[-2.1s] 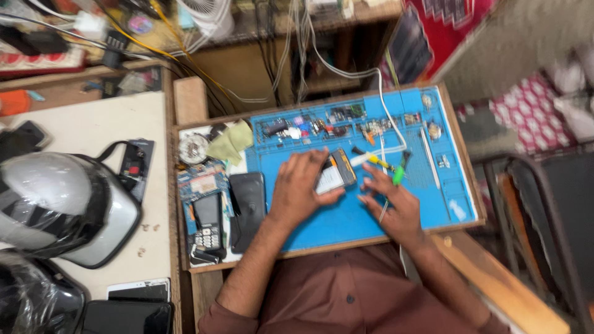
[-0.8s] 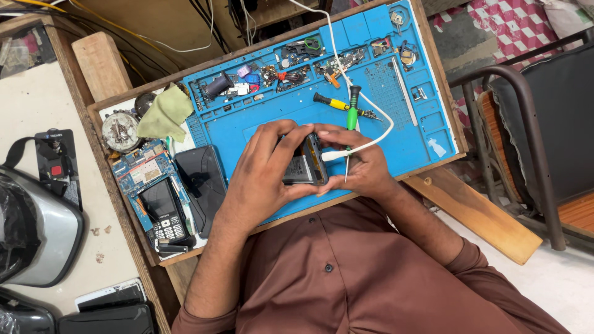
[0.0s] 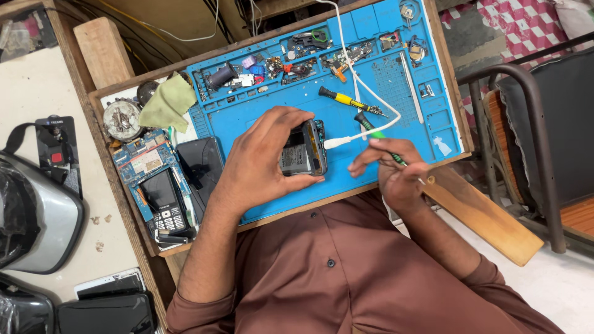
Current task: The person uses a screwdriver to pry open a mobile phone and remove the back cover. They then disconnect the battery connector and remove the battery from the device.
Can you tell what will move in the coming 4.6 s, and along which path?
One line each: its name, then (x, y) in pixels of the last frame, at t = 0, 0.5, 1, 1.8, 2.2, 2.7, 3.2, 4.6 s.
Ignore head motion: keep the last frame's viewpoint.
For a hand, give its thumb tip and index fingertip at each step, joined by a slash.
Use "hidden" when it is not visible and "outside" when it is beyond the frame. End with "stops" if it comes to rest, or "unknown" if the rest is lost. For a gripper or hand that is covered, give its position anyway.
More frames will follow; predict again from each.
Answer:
black smartphone with exposed battery: (301, 150) (294, 150) (309, 149) (306, 145) (301, 145) (291, 148) (288, 147) (310, 148)
green and black screwdriver: (382, 142) (376, 171) (372, 152) (375, 155) (368, 159) (359, 165) (354, 171) (354, 158)
white charging cable: (369, 91) (363, 88) (371, 92) (374, 96) (378, 96) stops
left hand: (321, 183)/(308, 112) (313, 181)/(301, 115) (325, 174)/(316, 113) (330, 168)/(327, 113) (331, 170)/(332, 116) (323, 171)/(333, 124) (321, 174)/(328, 126) (326, 194)/(324, 108)
right hand: (420, 167)/(375, 138) (360, 181)/(362, 155) (367, 155)/(356, 135) (368, 162)/(363, 146) (368, 167)/(359, 150) (359, 174)/(357, 160) (353, 182)/(354, 163) (325, 194)/(330, 114)

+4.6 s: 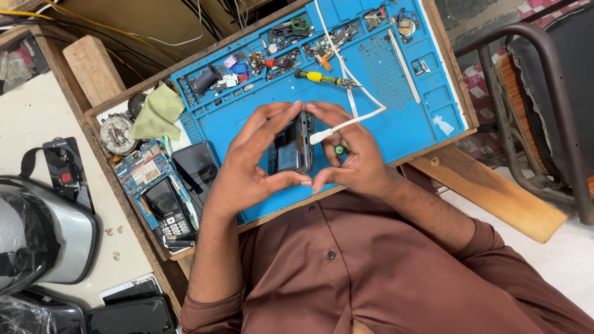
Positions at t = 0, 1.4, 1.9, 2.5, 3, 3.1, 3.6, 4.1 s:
black smartphone with exposed battery: (292, 146) (297, 150) (297, 147) (299, 146) (308, 151) (312, 155) (317, 151) (319, 154)
green and black screwdriver: (340, 150) (343, 147) (347, 154) (350, 168) (357, 155) (361, 153) (363, 151) (359, 141)
left hand: (313, 190)/(300, 104) (313, 181)/(308, 111) (320, 182)/(304, 108) (321, 178)/(304, 111) (330, 182)/(317, 113) (331, 187)/(316, 118) (324, 184)/(314, 111) (326, 186)/(317, 118)
right hand: (314, 190)/(311, 108) (325, 173)/(316, 116) (327, 174)/(321, 114) (327, 163)/(324, 119) (336, 187)/(324, 112) (338, 195)/(326, 115) (322, 191)/(323, 115) (327, 185)/(329, 120)

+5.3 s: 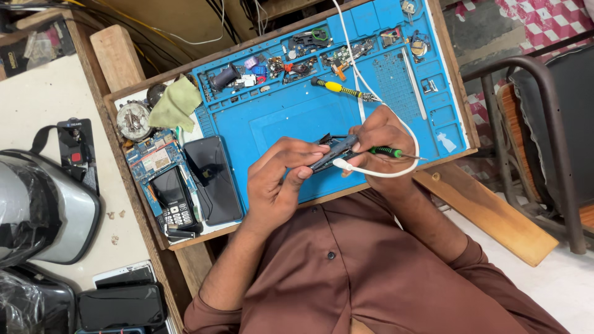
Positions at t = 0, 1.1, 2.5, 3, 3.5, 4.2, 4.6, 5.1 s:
black smartphone with exposed battery: (331, 155) (332, 165) (329, 153) (322, 155) (328, 161) (330, 166) (328, 166) (325, 169)
green and black screwdriver: (391, 152) (388, 158) (382, 132) (379, 154) (383, 148) (381, 139) stops
white charging cable: (373, 95) (352, 91) (373, 102) (368, 102) (372, 106) (364, 98) stops
left hand: (313, 166)/(319, 156) (333, 206)/(321, 175) (334, 180)/(324, 123) (326, 183)/(315, 125) (339, 197)/(328, 128) (343, 201)/(336, 135) (344, 204)/(338, 130) (341, 204)/(341, 133)
right hand: (348, 165)/(358, 152) (351, 174)/(360, 155) (367, 125)/(351, 125) (357, 171)/(348, 118) (358, 186)/(347, 127) (361, 174)/(358, 143) (349, 156)/(349, 144) (345, 157)/(346, 148)

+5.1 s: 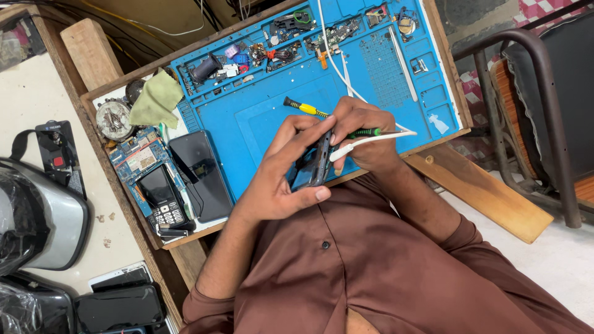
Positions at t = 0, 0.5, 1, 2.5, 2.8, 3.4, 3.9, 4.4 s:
black smartphone with exposed battery: (313, 163) (318, 167) (319, 169) (315, 156) (311, 153) (307, 143) (307, 140) (308, 138)
green and black screwdriver: (370, 132) (374, 135) (374, 135) (351, 146) (353, 158) (352, 153) (354, 150) (356, 147)
white charging cable: (351, 88) (355, 89) (349, 90) (357, 94) (355, 88) (318, 32) stops
left hand: (330, 199)/(328, 125) (338, 193)/(327, 131) (340, 196)/(328, 129) (340, 193)/(308, 124) (341, 185)/(297, 125) (337, 178)/(299, 107) (336, 175)/(301, 105) (338, 174)/(307, 99)
right hand: (334, 149)/(335, 139) (338, 155)/(339, 140) (335, 160)/(338, 141) (343, 191)/(322, 120) (334, 186)/(313, 119) (338, 166)/(318, 100) (339, 161)/(319, 97) (341, 159)/(324, 94)

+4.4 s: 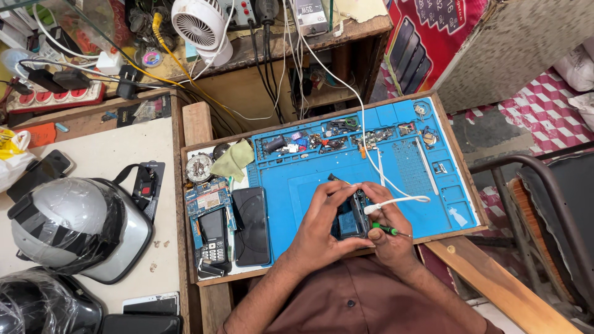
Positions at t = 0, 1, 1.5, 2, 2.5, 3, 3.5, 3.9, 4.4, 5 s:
black smartphone with exposed battery: (352, 216) (356, 216) (357, 211) (349, 208) (345, 208) (344, 216) (339, 223) (347, 222) (343, 226) (339, 239)
green and black screwdriver: (389, 230) (401, 220) (404, 208) (393, 195) (393, 196) (400, 204) (401, 209) (393, 228) (392, 233) (391, 250)
white charging cable: (366, 147) (364, 143) (365, 146) (367, 133) (364, 142) (372, 156) (370, 157) (368, 163) (366, 168) (364, 175)
left hand: (372, 250)/(356, 186) (349, 250)/(343, 197) (350, 250)/(343, 197) (341, 243)/(335, 202) (331, 232)/(338, 212) (315, 224)/(332, 221) (327, 234)/(335, 218) (332, 234)/(335, 227) (324, 234)/(335, 225) (334, 254)/(335, 235)
right hand: (376, 236)/(366, 189) (382, 238)/(378, 186) (393, 226)/(384, 180) (385, 179)/(375, 186) (368, 190)/(373, 183) (368, 199)/(375, 193) (368, 206)/(374, 202) (360, 223)/(368, 216) (355, 225)/(363, 220) (359, 235)/(364, 229)

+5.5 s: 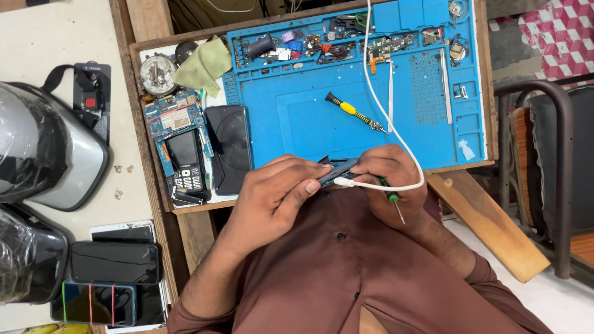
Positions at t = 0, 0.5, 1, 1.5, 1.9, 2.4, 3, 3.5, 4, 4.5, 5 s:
black smartphone with exposed battery: (334, 173) (328, 173) (325, 172) (338, 169) (325, 177) (324, 172) (325, 166) (330, 161) stops
green and black screwdriver: (391, 194) (385, 196) (384, 195) (401, 178) (390, 182) (381, 182) (375, 181) (377, 178) (381, 173) stops
white charging cable: (373, 93) (370, 99) (368, 100) (368, 102) (367, 86) (360, 59) (361, 46) (364, 46) (360, 42) stops
left hand: (316, 181)/(323, 170) (308, 176)/(319, 167) (308, 174)/(317, 165) (321, 194)/(324, 170) (327, 199)/(322, 168) (315, 184)/(318, 174) (310, 175)/(315, 166) (315, 174)/(313, 167) (322, 180)/(316, 169) (312, 170)/(310, 164) (310, 162)/(310, 161)
right hand: (351, 177)/(360, 168) (345, 175)/(355, 170) (350, 168)/(354, 167) (371, 154)/(371, 154) (357, 166)/(364, 163) (349, 168)/(352, 160) (346, 164)/(349, 158) (347, 160)/(351, 153) stops

